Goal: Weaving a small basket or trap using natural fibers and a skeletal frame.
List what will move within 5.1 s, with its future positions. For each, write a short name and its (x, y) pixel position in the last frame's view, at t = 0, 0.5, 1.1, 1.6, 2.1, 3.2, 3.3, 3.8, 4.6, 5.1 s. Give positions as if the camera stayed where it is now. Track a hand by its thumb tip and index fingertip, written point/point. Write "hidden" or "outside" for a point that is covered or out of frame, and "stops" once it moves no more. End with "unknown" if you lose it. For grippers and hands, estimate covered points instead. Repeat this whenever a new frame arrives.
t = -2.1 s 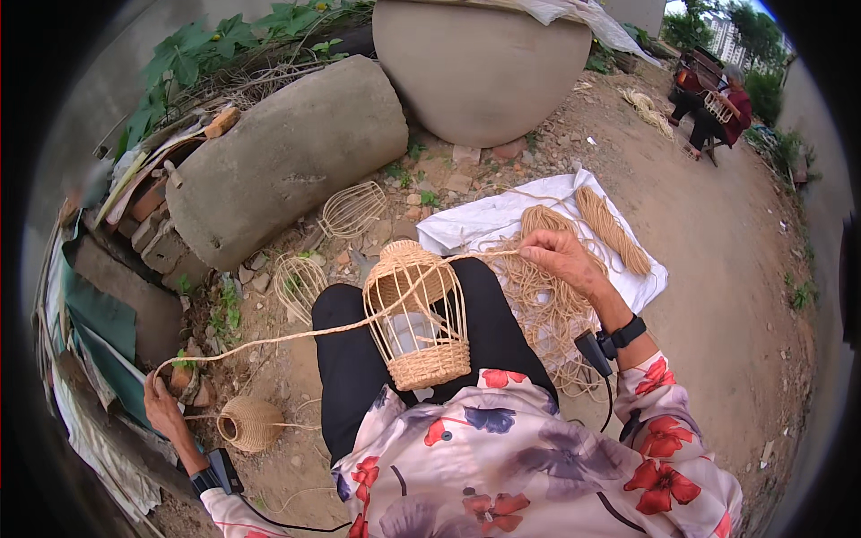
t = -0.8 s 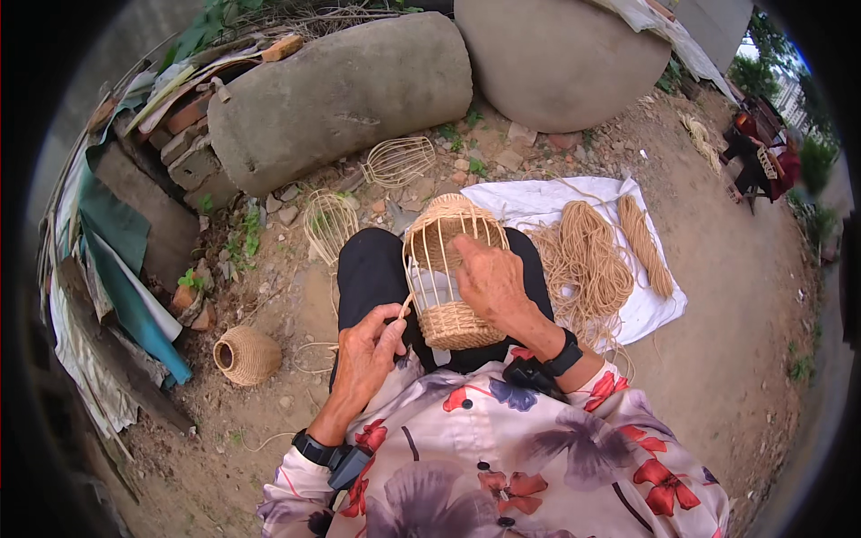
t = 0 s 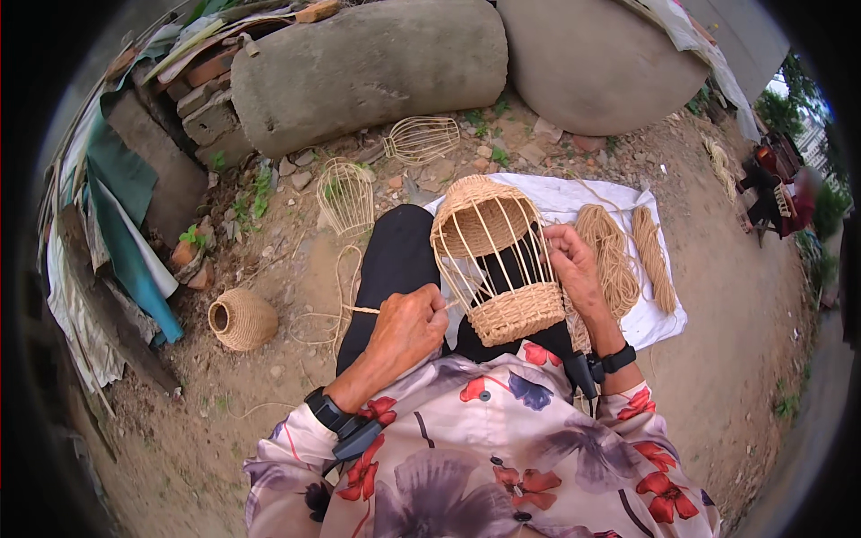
partly woven basket with open ribs: (498, 262) (498, 261) (496, 255) (490, 257) (489, 257) (489, 261) (492, 261) (487, 258) (494, 253) (480, 266)
single tan fiber cord: (383, 312) (383, 319) (387, 319) (389, 300) (422, 258) (512, 242) (517, 240) (455, 265) (473, 261) (471, 293)
left hand: (435, 309)/(431, 309) (460, 302)/(468, 297) (464, 304)/(465, 309) (465, 278)/(468, 270) (464, 283)/(458, 284) (450, 282)/(448, 255) (465, 270)/(465, 256) (468, 280)/(461, 281) (454, 270)/(447, 275) (437, 286)/(430, 297)
right hand: (548, 253)/(541, 238) (547, 247)/(542, 238) (469, 308)/(459, 292) (483, 255)/(487, 248) (496, 254)/(495, 243) (561, 226)/(547, 212) (534, 231)/(521, 222) (461, 253)/(470, 236) (501, 265)/(488, 257) (499, 290)/(489, 289)

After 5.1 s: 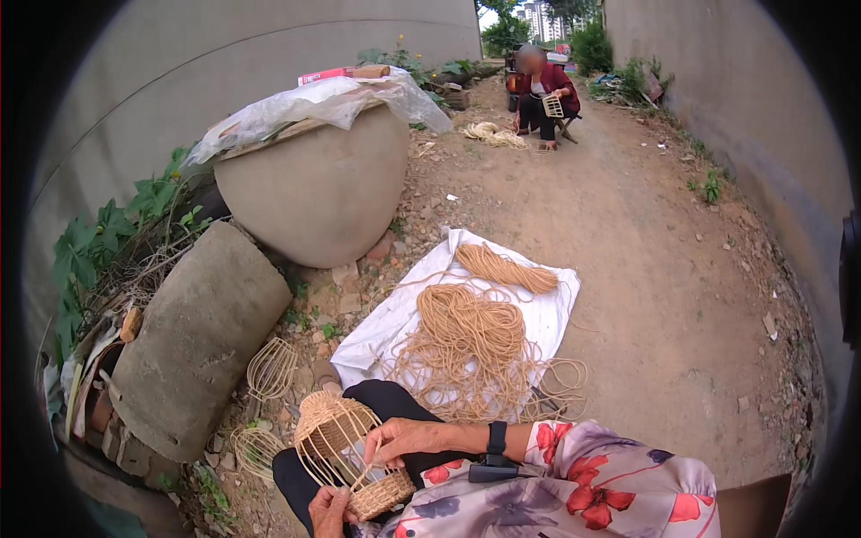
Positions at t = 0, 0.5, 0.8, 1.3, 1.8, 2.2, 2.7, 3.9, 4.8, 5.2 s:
single tan fiber cord: (363, 473) (372, 471) (373, 460) (373, 460) (376, 451) (372, 457) (371, 455) (354, 462) (371, 455) (367, 441)
left hand: (342, 487)/(347, 495) (355, 494)/(360, 498) (354, 488)/(359, 489) (355, 485)/(359, 485) (350, 478)/(354, 487) (352, 484)/(355, 491) (327, 461)/(329, 455) (349, 487)/(345, 484) (379, 476)/(374, 466) (387, 476)/(382, 468)
right hand: (374, 459)/(371, 462) (391, 446)/(385, 450) (393, 431)/(383, 435) (393, 419)/(390, 396) (394, 409)/(394, 388) (395, 412)/(395, 389) (401, 408)/(398, 384) (371, 457)/(359, 446) (391, 466)/(397, 462) (375, 429)/(367, 419)

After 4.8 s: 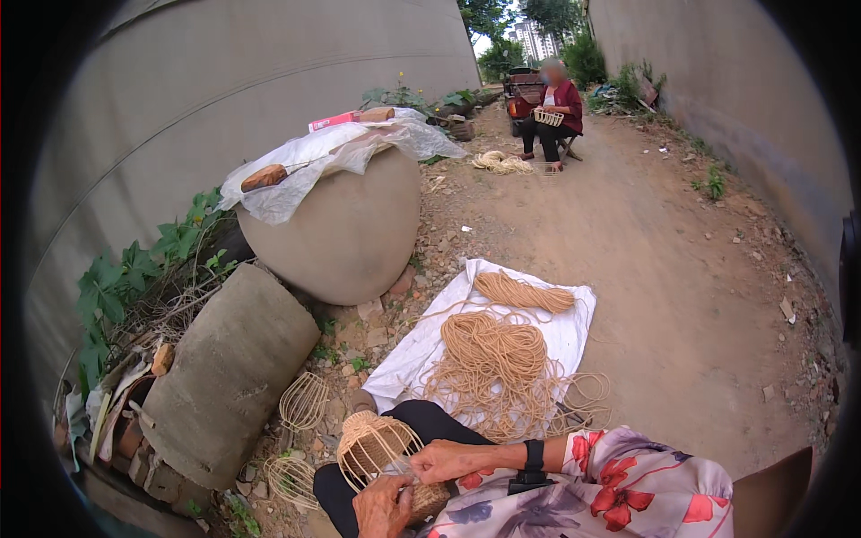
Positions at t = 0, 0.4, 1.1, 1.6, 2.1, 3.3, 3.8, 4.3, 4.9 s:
single tan fiber cord: (404, 471) (400, 459) (375, 469) (381, 474) (386, 477) (392, 470) (394, 471) stops
left hand: (411, 489)/(406, 480) (419, 488)/(414, 482) (388, 492)/(389, 490) (393, 493)/(391, 492) (391, 498)/(391, 490) (395, 496)/(398, 490) (403, 498)/(400, 490) (377, 479)/(378, 450) (388, 488)/(391, 472)
right hand: (422, 480)/(428, 477) (406, 447)/(399, 440) (404, 449)/(398, 447) (409, 472)/(403, 470) (419, 476)/(413, 476) (411, 486)/(417, 492) (421, 489)/(422, 482) (424, 480)/(427, 477) (421, 480)/(423, 477)

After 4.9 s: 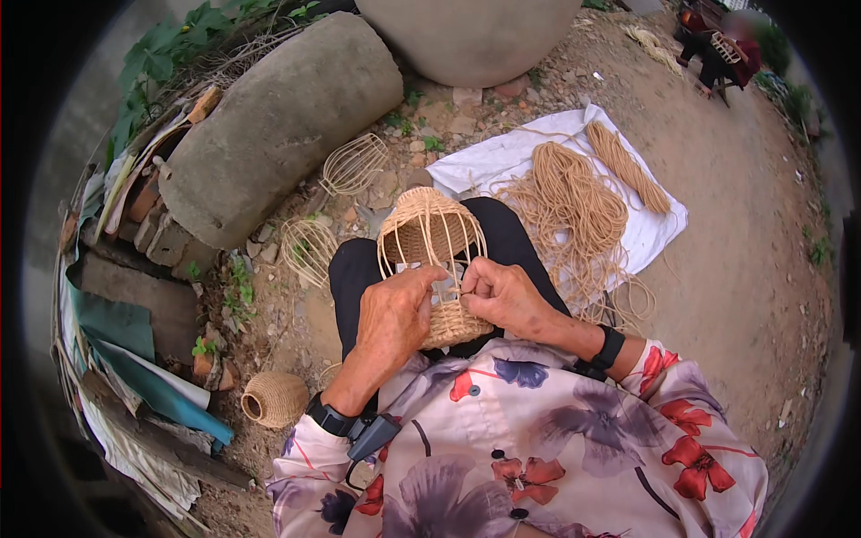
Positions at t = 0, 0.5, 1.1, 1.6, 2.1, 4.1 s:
single tan fiber cord: (451, 277) (446, 278) (440, 282) (442, 283) (441, 281) (430, 279)
left hand: (426, 295)/(441, 275) (422, 311)/(428, 302) (427, 309)/(431, 302) (425, 311)/(428, 306) (419, 312)/(421, 297) (415, 319)/(415, 315)
right hand: (466, 300)/(471, 297) (462, 307)/(467, 298) (467, 309)/(475, 303) (474, 324)/(479, 319) (472, 316)/(474, 312) (445, 314)/(454, 311)

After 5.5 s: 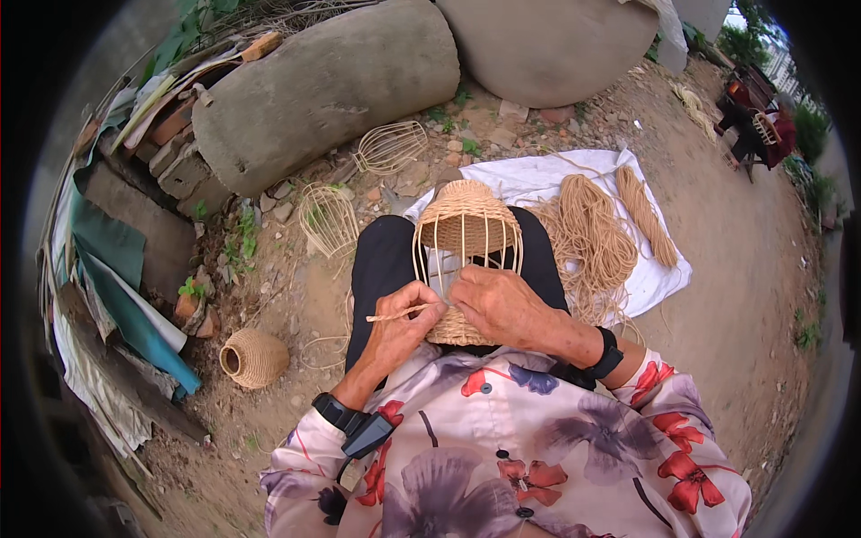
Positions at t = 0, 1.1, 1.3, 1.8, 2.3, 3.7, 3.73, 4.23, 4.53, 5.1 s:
single tan fiber cord: (408, 312) (404, 290) (427, 285) (417, 279) (428, 285) (426, 278) (429, 277) (413, 298) (405, 305) (405, 302)
left hand: (439, 306)/(436, 310) (437, 306)/(429, 306) (456, 309)/(445, 308) (445, 300)/(437, 294) (421, 284)/(416, 282) (430, 289)/(426, 266) (429, 289)/(425, 267) (419, 298)/(410, 289) (409, 303)/(403, 299) (408, 302)/(403, 296)
right hand: (463, 308)/(468, 302) (472, 284)/(479, 277) (492, 290)/(499, 287) (476, 292)/(478, 285) (460, 295)/(464, 290) (456, 270)/(457, 256) (456, 271)/(458, 258) (499, 269)/(489, 265) (503, 317)/(493, 303) (493, 320)/(486, 312)

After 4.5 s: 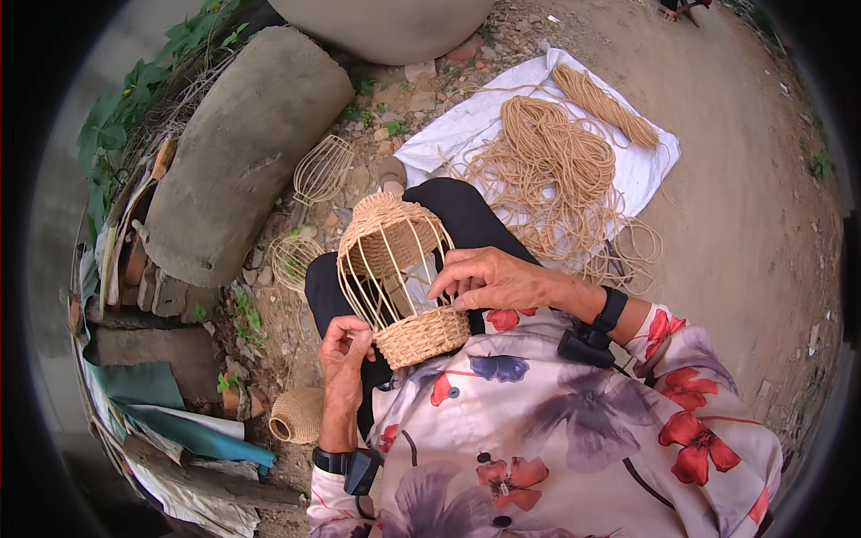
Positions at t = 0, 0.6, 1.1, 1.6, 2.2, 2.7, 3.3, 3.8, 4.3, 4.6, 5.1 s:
partly woven basket with open ribs: (401, 280) (400, 279) (406, 277) (403, 279) (408, 275) (403, 276) (407, 274) (410, 272) (415, 270) (414, 268) (430, 253)
single tan fiber cord: (367, 334) (367, 331) (377, 326) (383, 322) (391, 317) (397, 314) (398, 317) (399, 317) (397, 322) (395, 317) (402, 308)
right hand: (458, 308)/(442, 299) (454, 313)/(446, 305) (438, 290)/(414, 273) (437, 309)/(422, 304) (399, 313)/(382, 311) (443, 274)/(426, 263) (442, 277)/(446, 250) (449, 288)/(457, 238) (432, 310)/(449, 285) (433, 304)/(452, 284) (461, 292)/(482, 273)

